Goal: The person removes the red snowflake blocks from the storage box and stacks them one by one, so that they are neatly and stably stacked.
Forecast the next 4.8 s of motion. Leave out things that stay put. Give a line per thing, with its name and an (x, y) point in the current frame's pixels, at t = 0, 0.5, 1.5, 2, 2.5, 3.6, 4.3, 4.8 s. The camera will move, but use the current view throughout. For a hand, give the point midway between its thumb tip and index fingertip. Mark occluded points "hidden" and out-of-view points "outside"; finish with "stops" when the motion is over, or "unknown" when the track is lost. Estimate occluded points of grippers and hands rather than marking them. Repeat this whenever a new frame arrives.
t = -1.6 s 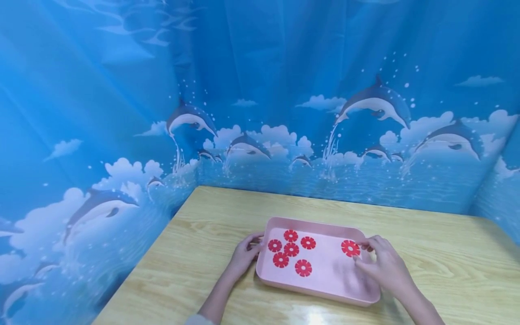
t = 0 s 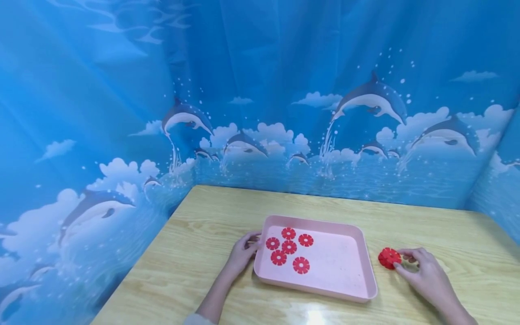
right hand: (395, 260) (395, 262) (395, 262) (395, 262) (394, 261) (394, 260) (393, 259) (389, 248)

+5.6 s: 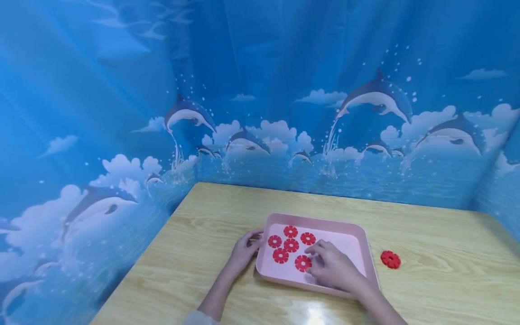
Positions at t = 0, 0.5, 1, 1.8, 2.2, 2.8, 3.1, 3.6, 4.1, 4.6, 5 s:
red snowflake block: (303, 264) (303, 264) (301, 262) (306, 262) (318, 252) (357, 247) (378, 247) (394, 249) (395, 255) stops
right hand: (306, 263) (306, 266) (304, 265) (309, 265) (323, 257) (365, 252) (383, 252) (398, 255) (401, 259) stops

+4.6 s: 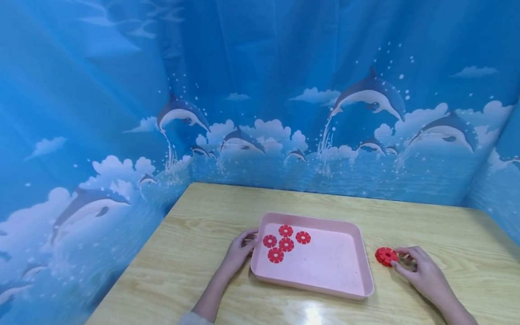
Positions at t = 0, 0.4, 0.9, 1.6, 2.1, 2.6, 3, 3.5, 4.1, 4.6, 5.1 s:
right hand: (394, 258) (393, 257) (393, 257) (391, 256) (391, 256) (391, 257) (392, 256) (375, 242) (314, 239) (304, 237) (302, 238)

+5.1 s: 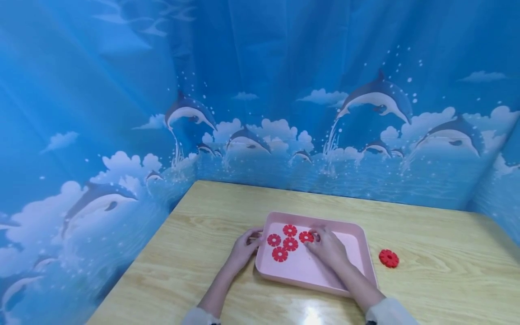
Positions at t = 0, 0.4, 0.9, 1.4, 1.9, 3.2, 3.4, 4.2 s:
red snowflake block: (306, 237) (308, 238) (310, 237) (325, 237) (349, 239) (392, 252) stops
right hand: (307, 238) (309, 239) (311, 237) (327, 240) (352, 242) (393, 255) stops

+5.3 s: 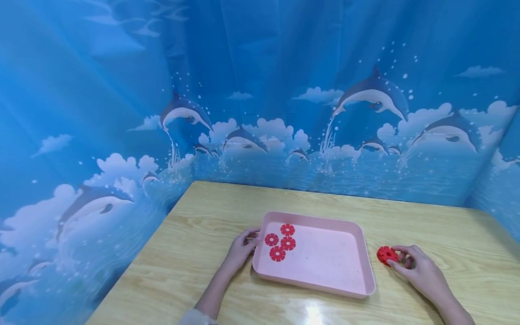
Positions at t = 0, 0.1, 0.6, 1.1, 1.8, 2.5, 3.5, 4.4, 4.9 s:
right hand: (391, 256) (391, 256) (390, 256) (389, 256) (389, 255) (390, 256) (393, 242) (299, 242) (285, 252)

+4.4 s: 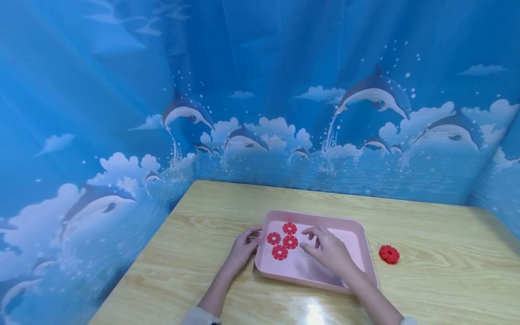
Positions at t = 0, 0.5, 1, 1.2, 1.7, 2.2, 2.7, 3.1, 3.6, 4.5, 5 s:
red snowflake block: (279, 252) (279, 252) (279, 252) (279, 252) (282, 252) (295, 245) (324, 242) (345, 241) (372, 242) (391, 246) (393, 251)
right hand: (301, 240) (287, 250) (282, 254) (282, 255) (284, 253) (300, 249) (328, 246) (350, 246) (376, 246) (395, 250) (399, 255)

